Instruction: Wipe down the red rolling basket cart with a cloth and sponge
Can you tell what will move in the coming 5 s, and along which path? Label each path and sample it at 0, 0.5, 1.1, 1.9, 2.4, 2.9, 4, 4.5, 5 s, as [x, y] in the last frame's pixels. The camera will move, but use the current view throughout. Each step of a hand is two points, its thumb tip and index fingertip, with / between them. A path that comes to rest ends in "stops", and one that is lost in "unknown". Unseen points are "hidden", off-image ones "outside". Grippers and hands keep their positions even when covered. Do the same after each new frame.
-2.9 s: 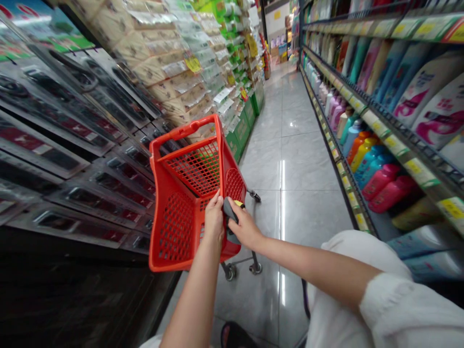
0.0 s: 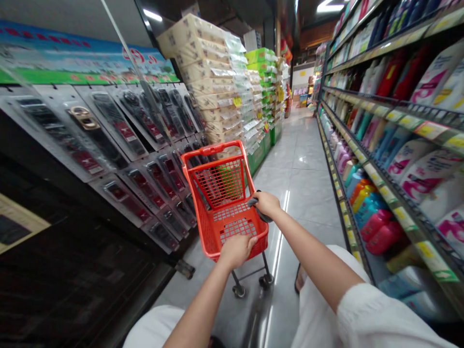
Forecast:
red rolling basket cart: [225, 203] [227, 202] [225, 199] [225, 193] [222, 193] [219, 192] [227, 187] stops
gray cloth with yellow sponge: [258, 205] [273, 216] [275, 223] [277, 223] [271, 219] [264, 230] [278, 217] [273, 225] [271, 229]
left hand: [257, 237]/[252, 248] [273, 230]/[269, 240] [262, 217]/[261, 233] [268, 207]/[271, 224] [263, 205]/[273, 220] [261, 201]/[271, 221] [271, 203]/[276, 219] [274, 201]/[276, 218] [272, 197]/[278, 213]
right hand: [256, 202]/[251, 200] [273, 214]/[266, 212] [272, 225]/[274, 217] [277, 219]/[277, 211] [268, 221]/[267, 208] [259, 232]/[259, 225] [275, 215]/[275, 212] [274, 224]/[272, 216] [266, 234]/[271, 219]

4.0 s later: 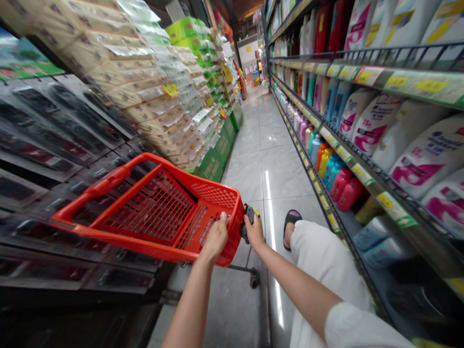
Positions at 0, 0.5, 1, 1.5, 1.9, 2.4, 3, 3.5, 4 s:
red rolling basket cart: [163, 213] [168, 209] [168, 209] [159, 213] [151, 218] [148, 227] [146, 231] [147, 224] [143, 224]
gray cloth with yellow sponge: [249, 217] [248, 226] [244, 233] [239, 193] [229, 222] [249, 225] [239, 238] [245, 204] [242, 206]
left hand: [229, 211]/[243, 225] [232, 207]/[243, 223] [229, 203]/[244, 216] [212, 223]/[214, 228] [211, 244]/[203, 249] [212, 248]/[205, 254] [220, 239]/[213, 244] [228, 223]/[228, 228] [232, 218]/[231, 224]
right hand: [245, 215]/[245, 211] [248, 224]/[244, 216] [239, 241]/[242, 221] [245, 204]/[234, 193] [234, 234]/[221, 220] [244, 235]/[242, 213] [241, 248]/[229, 226] [241, 213]/[239, 198] [242, 223]/[237, 206]

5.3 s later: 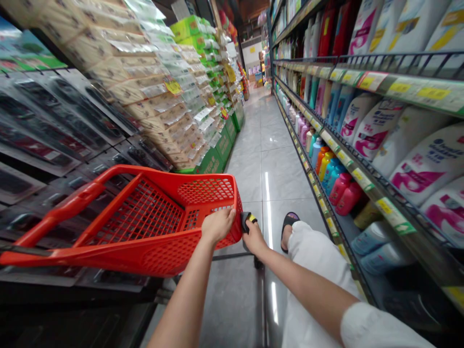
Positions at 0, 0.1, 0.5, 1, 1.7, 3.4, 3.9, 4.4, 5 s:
red rolling basket cart: [145, 222] [145, 222] [148, 222] [143, 227] [148, 224] [144, 224] [147, 223] [142, 232] [135, 249]
gray cloth with yellow sponge: hidden hidden [246, 207] [242, 188] [251, 214] [244, 225] [233, 182] [242, 192] [255, 213]
left hand: [235, 209]/[233, 218] [235, 209]/[234, 217] [236, 210]/[236, 216] [240, 214]/[238, 222] [236, 208]/[237, 215] [234, 201]/[237, 203] [174, 231]/[173, 231] [182, 230]/[180, 232] [186, 231]/[184, 236]

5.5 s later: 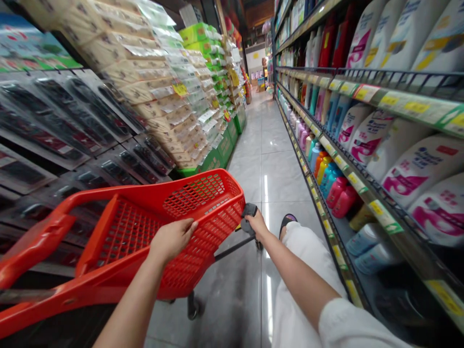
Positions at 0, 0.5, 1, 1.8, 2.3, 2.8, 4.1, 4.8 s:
red rolling basket cart: [145, 242] [147, 247] [149, 245] [154, 251] [146, 258] [144, 259] [153, 261] [91, 292]
gray cloth with yellow sponge: [248, 216] [246, 215] [246, 214] [241, 195] [228, 199] [228, 200] [216, 212] [195, 218]
left hand: [197, 224]/[194, 230] [200, 225]/[192, 236] [201, 224]/[194, 234] [217, 210]/[211, 224] [217, 215]/[214, 227] [218, 209]/[215, 227] outside outside/[2, 318]
right hand: [245, 214]/[245, 205] [246, 211]/[244, 203] [246, 216]/[244, 207] [239, 205]/[237, 201] [235, 204]/[225, 195] [225, 210]/[220, 204] [220, 228]/[212, 218] [203, 232]/[194, 225]

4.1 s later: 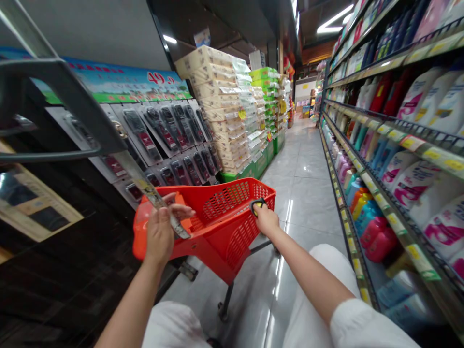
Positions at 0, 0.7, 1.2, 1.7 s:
red rolling basket cart: [212, 224] [212, 214] [223, 207] [226, 204]
gray cloth with yellow sponge: [257, 206] [243, 206] [259, 200] [270, 196]
left hand: [167, 210]/[175, 204] [168, 189]/[185, 210] [164, 188]/[183, 209] [169, 184]/[185, 208]
right hand: [259, 219]/[253, 210] [247, 217]/[241, 210] unknown

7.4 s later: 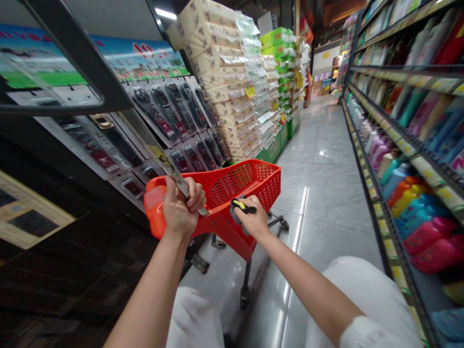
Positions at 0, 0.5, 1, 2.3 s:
gray cloth with yellow sponge: [240, 209] [224, 206] [232, 208] [257, 201]
right hand: [238, 206]/[237, 201] [229, 212]/[218, 204] [237, 212]/[224, 203] [254, 203]/[255, 196]

